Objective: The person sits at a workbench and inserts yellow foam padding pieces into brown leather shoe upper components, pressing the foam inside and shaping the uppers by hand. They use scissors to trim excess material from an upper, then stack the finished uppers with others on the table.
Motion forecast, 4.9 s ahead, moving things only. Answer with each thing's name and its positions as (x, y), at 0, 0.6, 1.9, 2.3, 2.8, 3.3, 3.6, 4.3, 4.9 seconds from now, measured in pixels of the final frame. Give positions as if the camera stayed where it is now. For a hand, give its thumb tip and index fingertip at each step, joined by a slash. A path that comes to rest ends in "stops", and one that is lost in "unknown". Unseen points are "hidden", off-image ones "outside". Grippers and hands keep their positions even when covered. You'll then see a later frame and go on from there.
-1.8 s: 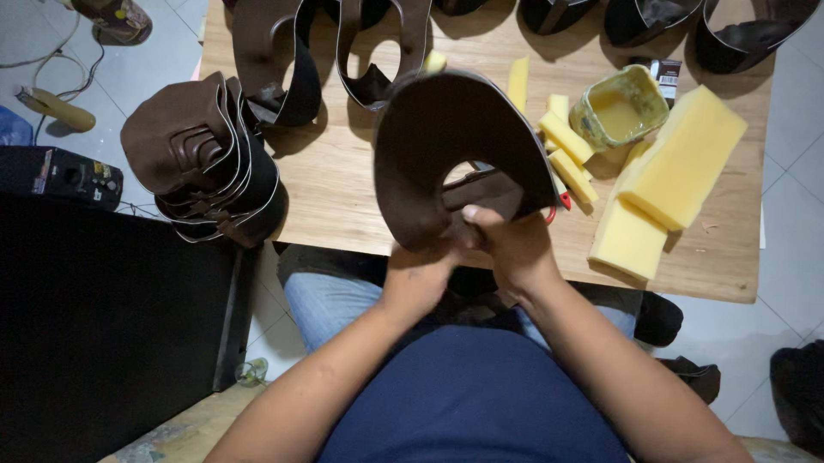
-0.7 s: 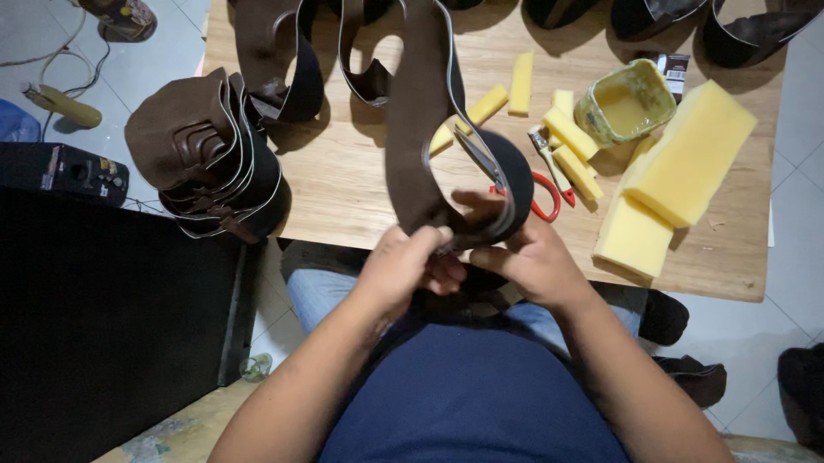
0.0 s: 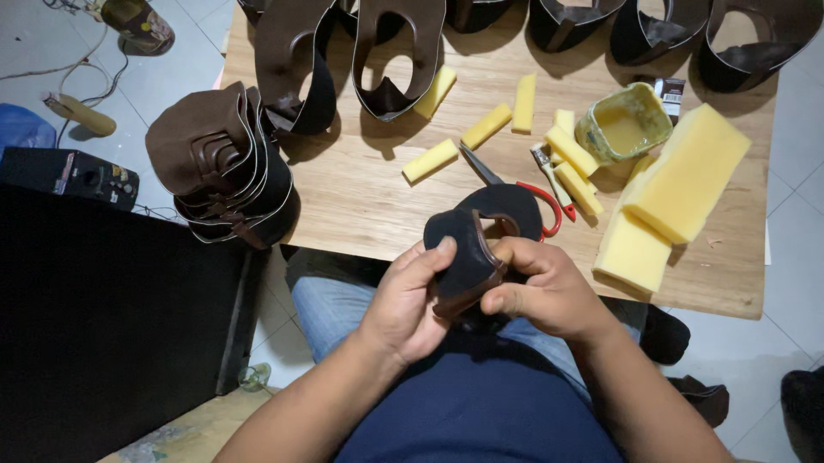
brown and black leather shoe upper: (476, 251) (461, 237) (418, 177) (492, 176) (571, 376) (388, 320) (376, 338) (445, 363) (468, 369)
left hand: (442, 237)/(468, 228) (415, 225)/(447, 208) (372, 204)/(407, 177) (412, 244)/(444, 256) (474, 392)/(476, 405) (439, 275)/(472, 271) (440, 304)/(463, 294) (463, 298)/(470, 298) (455, 294)/(454, 261)
right hand: (484, 302)/(484, 280) (486, 304)/(481, 285) (561, 204)/(533, 227) (554, 268)/(514, 258) (544, 362)/(526, 355) (495, 341)/(471, 316) (495, 278)/(497, 245) (487, 273)/(479, 269) (474, 275)/(468, 266)

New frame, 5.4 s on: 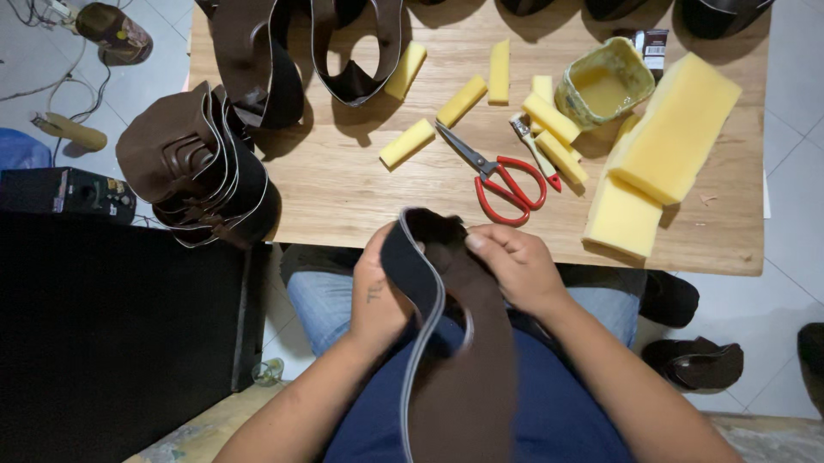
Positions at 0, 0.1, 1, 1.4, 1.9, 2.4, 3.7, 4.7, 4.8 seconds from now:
brown and black leather shoe upper: (453, 341) (402, 334) (504, 238) (446, 241) (436, 190) (457, 209) (407, 189) (482, 166) (443, 183)
left hand: (421, 260)/(417, 232) (411, 241)/(420, 233) (433, 228)/(428, 205) (415, 230)/(422, 229) (440, 247)/(449, 242) (443, 255)/(453, 248) (402, 237)/(409, 243) (449, 288)/(454, 260) (438, 276)/(445, 255)
right hand: (474, 240)/(464, 242) (486, 235)/(464, 237) (479, 238)/(469, 241) (485, 251)/(494, 238) (464, 236)/(471, 216) (468, 236)/(468, 211) (474, 237)/(478, 211) (510, 227)/(488, 215) (516, 225)/(496, 206)

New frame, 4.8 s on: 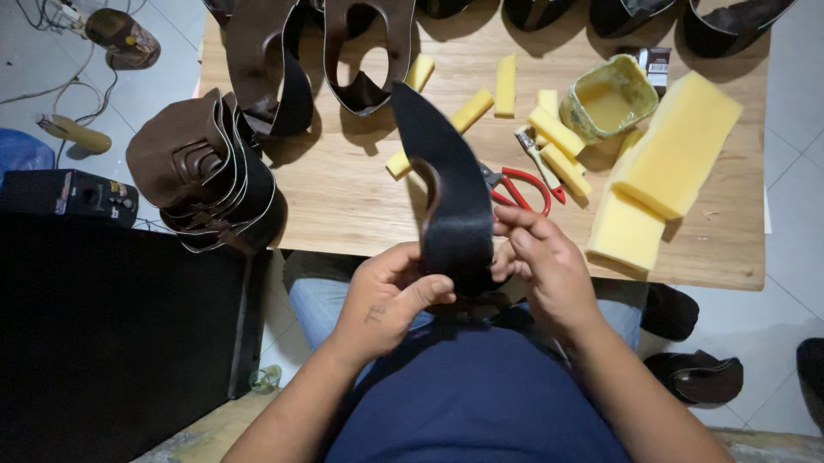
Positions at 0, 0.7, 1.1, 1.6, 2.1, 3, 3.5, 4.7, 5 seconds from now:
brown and black leather shoe upper: (448, 193) (513, 206) (468, 208) (481, 203) (228, 70) (172, 141) (172, 152) stops
left hand: (443, 285)/(450, 264) (486, 338)/(493, 298) (438, 301)/(421, 235) (446, 317)/(441, 256) (259, 173)/(251, 159) (229, 156)/(200, 128) (365, 290)/(361, 274) (370, 287)/(361, 275) (372, 285)/(370, 278)
right hand: (520, 236)/(501, 216) (527, 265)/(501, 267) (494, 301)/(503, 226) (491, 289)/(485, 273) (516, 264)/(521, 229) unknown

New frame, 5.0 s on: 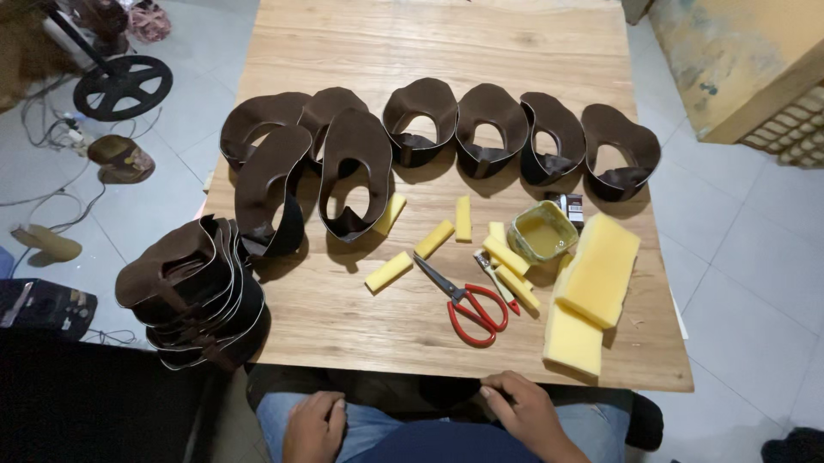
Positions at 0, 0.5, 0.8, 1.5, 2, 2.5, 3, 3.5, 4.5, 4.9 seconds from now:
brown and black leather shoe upper: (355, 175) (355, 175) (356, 173) (377, 237) (429, 287) (346, 401) (386, 329) (361, 284) (432, 350) (430, 353)
red-handled scissors: (460, 295) (460, 295) (460, 295) (460, 295) (460, 295) (460, 295) (466, 299) (450, 351) (434, 344) (434, 346)
left hand: (345, 399)/(343, 391) (355, 316)/(344, 299) (348, 228)/(328, 215) (394, 332)/(365, 291) (403, 384)/(406, 343) (394, 345)/(402, 334) (356, 326)/(367, 289) (341, 287)/(359, 257) (361, 311)/(383, 267) (361, 314)/(383, 270)
right hand: (485, 390)/(486, 381) (471, 363)/(474, 357) (471, 362)/(475, 358) (462, 367)/(458, 358) (448, 346)/(442, 333) (445, 348)/(437, 338) (477, 332)/(488, 307) (472, 385)/(464, 366) (477, 389)/(464, 358) (480, 392)/(466, 362)

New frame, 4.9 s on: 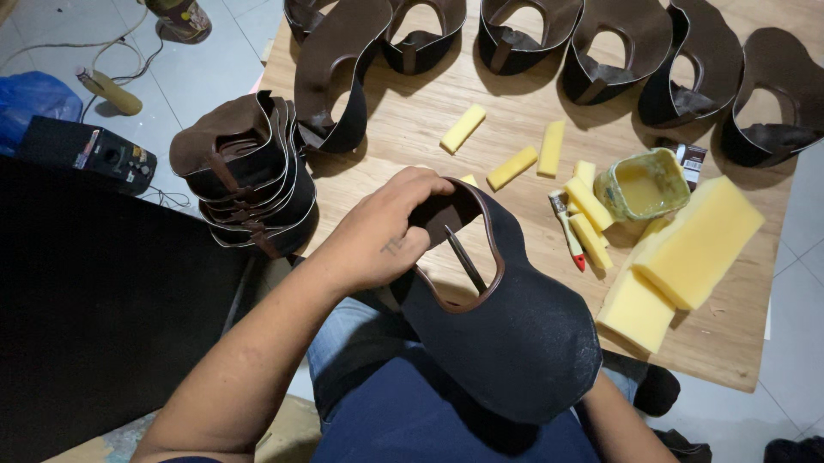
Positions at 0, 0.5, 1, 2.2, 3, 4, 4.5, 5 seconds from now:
brown and black leather shoe upper: (496, 298) (495, 295) (489, 288) (386, 325) (394, 335) (367, 284) (388, 285) (390, 251)
red-handled scissors: (476, 278) (476, 278) (470, 271) (535, 251) stops
yellow foam strip: (467, 181) (467, 181) (467, 181) (467, 181) (467, 181) (440, 197) (443, 246) (434, 240)
left hand: (413, 232)/(446, 189) (414, 232)/(445, 186) (406, 231)/(433, 184) (474, 301)/(473, 284) (458, 283)/(452, 270) (416, 254)/(426, 244) (432, 261)/(438, 251) (429, 242)/(424, 252)
right hand: (509, 330)/(502, 299) (509, 328)/(500, 297) (507, 328)/(496, 297) (476, 279)/(485, 276) (470, 289)/(473, 259) (450, 202)/(449, 198) (435, 250)/(448, 252) (431, 238)/(441, 242)

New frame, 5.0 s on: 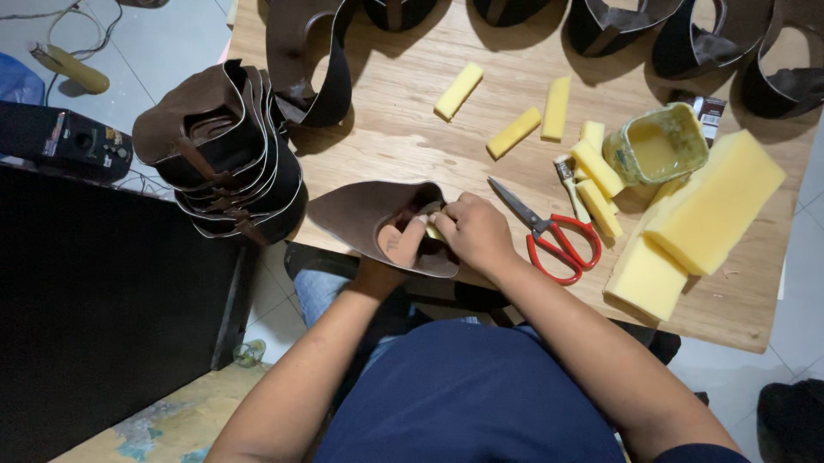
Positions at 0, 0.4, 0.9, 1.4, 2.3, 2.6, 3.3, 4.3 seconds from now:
brown and black leather shoe upper: (386, 229) (385, 242) (398, 265) (395, 274) (401, 282) (401, 284) (400, 276) (428, 306)
left hand: (427, 217)/(422, 227) (426, 229)/(430, 222) (448, 271)/(449, 244) (446, 271)/(439, 237) (445, 253)/(447, 242) (441, 235)/(444, 237) (432, 226)/(442, 231) (439, 239)/(452, 249)
right hand: (429, 213)/(439, 216) (433, 216)/(444, 191) (454, 211)/(464, 201) (447, 242)/(463, 233) (449, 233)/(459, 233) (448, 238)/(461, 235) (438, 237)/(446, 222) (457, 247)/(452, 229)

